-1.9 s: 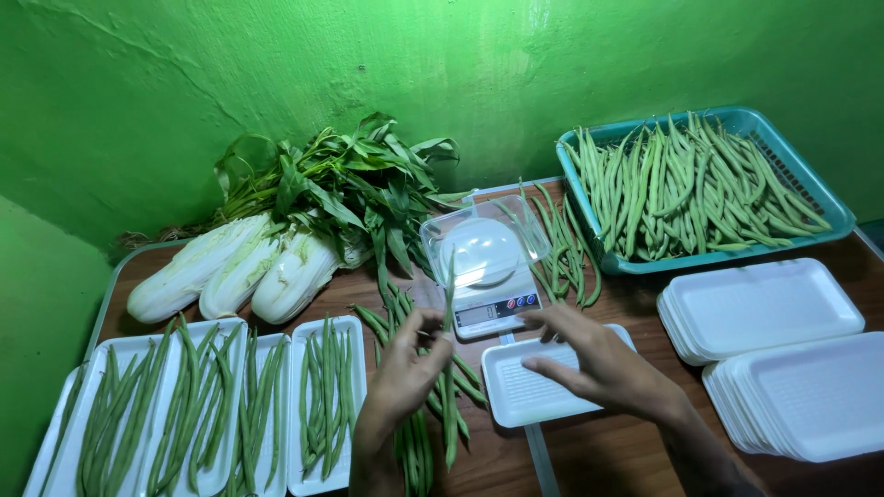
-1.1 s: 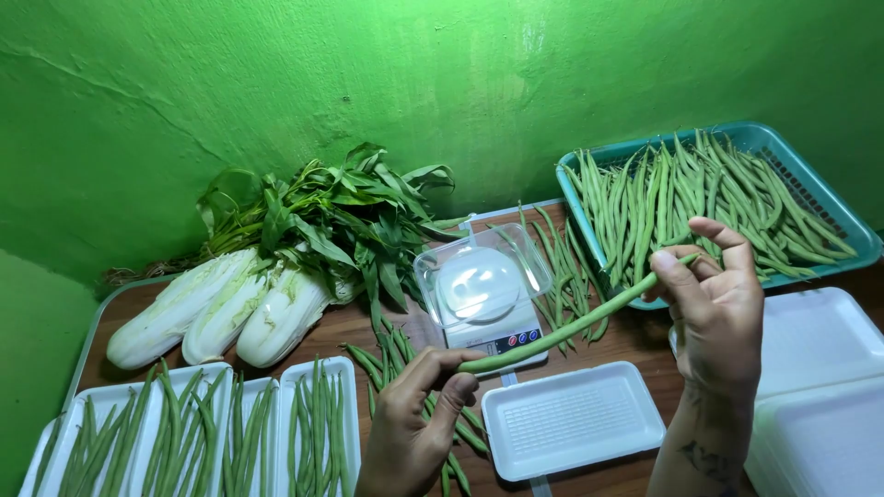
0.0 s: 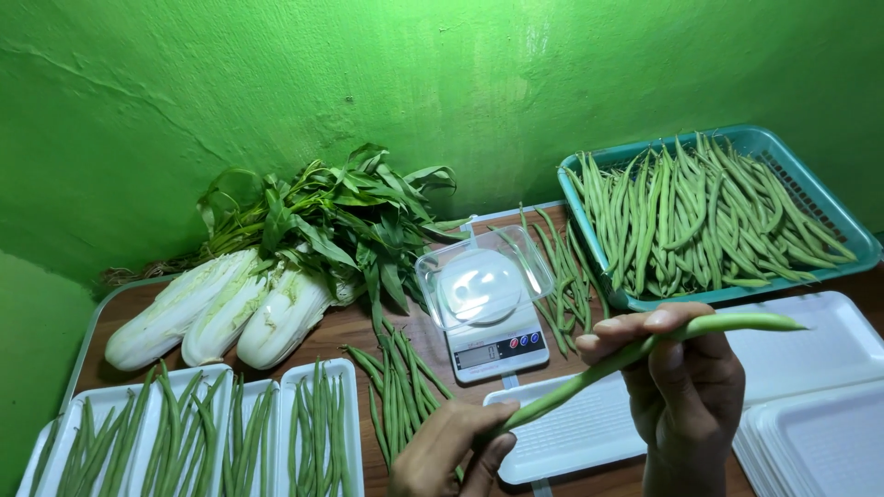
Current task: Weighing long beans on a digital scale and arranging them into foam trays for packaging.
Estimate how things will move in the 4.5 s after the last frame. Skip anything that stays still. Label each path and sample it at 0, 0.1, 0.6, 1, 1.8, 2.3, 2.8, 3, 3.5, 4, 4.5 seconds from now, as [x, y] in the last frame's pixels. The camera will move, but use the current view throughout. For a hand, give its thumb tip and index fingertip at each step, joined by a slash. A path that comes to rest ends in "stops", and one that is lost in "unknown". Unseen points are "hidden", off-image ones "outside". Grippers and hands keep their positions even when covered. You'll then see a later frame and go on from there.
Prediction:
long green bean: [633, 352] [650, 349] [517, 257] [509, 273] stops
long green bean: hidden hidden hidden hidden hidden [417, 385] [451, 388] [488, 395] [545, 339] [504, 287] [511, 279]
left hand: [511, 428]/[516, 403] [514, 428]/[518, 410] [379, 403]/[370, 360] [373, 407]/[367, 364] [387, 403]/[379, 363] [391, 391]/[388, 352] [467, 393]/[476, 382] [501, 406]/[505, 398] [455, 410]/[461, 390] [388, 387]/[389, 354] [388, 393]/[392, 362]
right hand: [666, 344]/[648, 327] [680, 348]/[663, 316] [501, 263]/[493, 256] [500, 328]/[488, 313] [417, 383]/[421, 364] [412, 383]/[421, 365] [474, 411]/[466, 341] [501, 392]/[481, 375] [616, 304]/[625, 274] [524, 297]/[510, 283] [394, 384]/[397, 360]

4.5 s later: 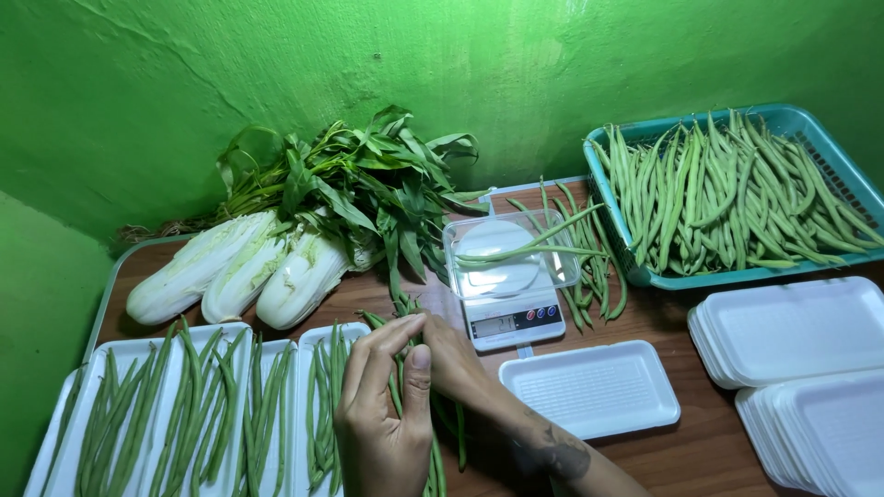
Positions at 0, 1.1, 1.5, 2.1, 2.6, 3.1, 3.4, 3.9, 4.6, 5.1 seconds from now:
long green bean: hidden [603, 318] [548, 285] [479, 300] [534, 266] stops
long green bean: hidden hidden hidden hidden [450, 344] [447, 326] [470, 373] [587, 344] [594, 306] [541, 278]
left hand: [419, 348]/[422, 320] [523, 385]/[531, 351] [461, 369]/[466, 316] [442, 349]/[428, 294] [414, 350]/[402, 300] [392, 346]/[398, 315] [461, 350]/[458, 328] [534, 387]/[541, 374] [480, 373]/[484, 344] [412, 358]/[416, 330]
right hand: [409, 348]/[413, 326] [661, 282]/[653, 260] [590, 294]/[594, 264] [515, 294]/[505, 277] [472, 348]/[470, 334] [471, 348]/[474, 335] [496, 392]/[495, 370] [594, 329]/[581, 317] [682, 274]/[697, 266] [580, 255]/[582, 243]

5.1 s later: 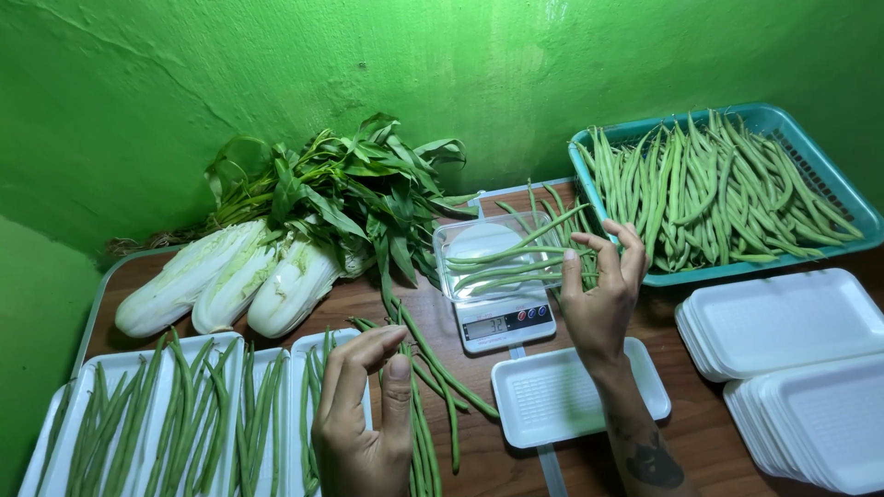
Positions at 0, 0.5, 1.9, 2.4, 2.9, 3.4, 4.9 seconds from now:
long green bean: [442, 370] [430, 363] [539, 346] [630, 324] [494, 320] [498, 256] [512, 256]
left hand: [401, 360]/[404, 333] [404, 363]/[408, 336] [527, 368]/[540, 365] [495, 390]/[511, 367] [417, 346]/[430, 332] [408, 348]/[376, 299] [460, 387]/[421, 352]
right hand: [566, 256]/[568, 244] [456, 386]/[448, 378] [535, 357]/[517, 340] [743, 273]/[733, 272] [580, 338]/[570, 325] [522, 285]/[533, 245] [510, 347]/[499, 327]

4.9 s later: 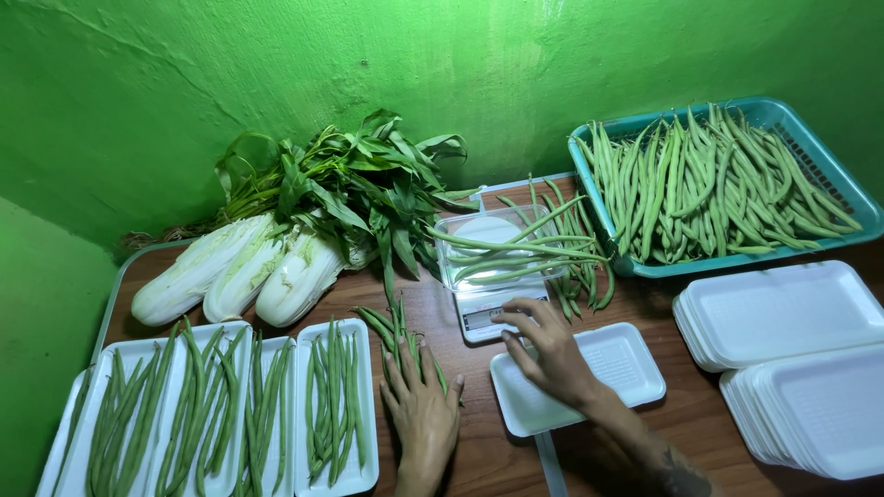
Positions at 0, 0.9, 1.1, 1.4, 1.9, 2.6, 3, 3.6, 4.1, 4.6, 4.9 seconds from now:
white foam tray: [577, 378] [578, 385] [563, 381] [548, 382] [550, 383] [551, 382] [551, 383] [553, 375] [552, 373] [545, 370] [544, 367]
bunch of green beans: [519, 254] [516, 255] [524, 233] [537, 340] [552, 376] [552, 376] [552, 376] [545, 367] [541, 370] stops
left hand: [459, 376]/[421, 342] [579, 427]/[569, 387] [539, 423]/[553, 386] [543, 422]/[541, 396] [545, 423]/[543, 412] [542, 419]/[541, 407] [544, 419]/[542, 408] [587, 390]/[560, 342] [585, 389]/[565, 347] [545, 371]/[541, 332] [554, 376]/[549, 333]
right hand: [506, 335]/[496, 316] [520, 272]/[510, 261] [525, 244]/[516, 245] [537, 354]/[538, 353] [529, 276]/[524, 261] [542, 287]/[525, 276] [571, 298]/[552, 284] [650, 349]/[623, 319] [639, 327]/[610, 311] [571, 389]/[565, 350] [571, 366]/[562, 339]

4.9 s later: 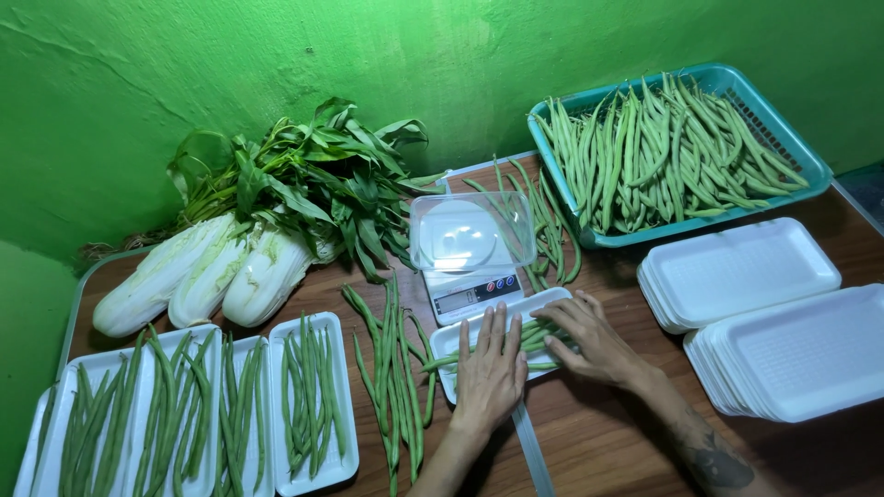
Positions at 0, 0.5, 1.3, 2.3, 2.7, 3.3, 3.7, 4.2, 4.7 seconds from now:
white foam tray: [507, 345] [513, 351] [514, 342] [527, 346] [528, 348] [532, 363] [409, 374] [261, 419] [257, 414]
bunch of green beans: [508, 347] [510, 349] [514, 342] [530, 344] [529, 344] [530, 361] [412, 367] [263, 403] [259, 401]
left hand: [526, 354]/[519, 312] [530, 353]/[520, 312] [536, 361]/[510, 323] [557, 388]/[534, 319] [561, 386]/[532, 318] [566, 410]/[539, 337] [452, 408]/[403, 345] [311, 403]/[243, 390] [309, 393]/[237, 388]
right hand: [543, 343]/[533, 317] [536, 321]/[534, 306] [549, 342]/[546, 324] [619, 313]/[613, 284] [619, 318]/[611, 292] [626, 318]/[614, 295] [633, 319]/[616, 299] [626, 315]/[613, 298] [623, 314]/[610, 298]

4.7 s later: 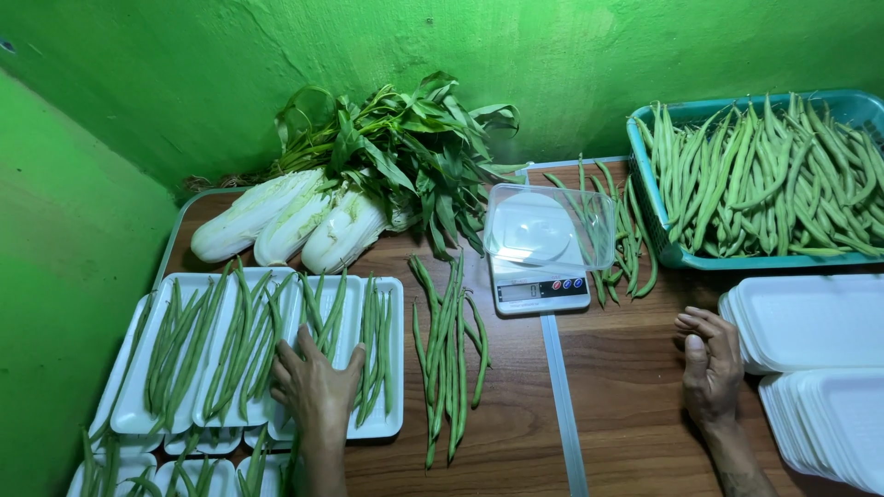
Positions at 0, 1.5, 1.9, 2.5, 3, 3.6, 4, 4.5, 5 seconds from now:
long green bean: hidden hidden hidden hidden hidden [452, 276] [523, 239] [597, 242] [542, 253]
white digital scale: [535, 262] [535, 262] [535, 262] [536, 264] [543, 281] [544, 280] [545, 269] stops
left hand: [362, 348]/[299, 329] [460, 305]/[451, 296] [472, 288]/[464, 276] [504, 304]/[494, 276] [466, 297]/[465, 283] [455, 275]/[453, 276] [520, 260]/[524, 264] [526, 284]/[537, 283] [465, 274]/[475, 260]
right hand: [696, 337]/[683, 319] [623, 312]/[627, 289] [577, 257]/[569, 244] [581, 286]/[585, 276] [585, 306]/[593, 285] [578, 305]/[578, 287] [519, 257]/[524, 201] [646, 213]/[684, 174] [623, 229]/[616, 223]

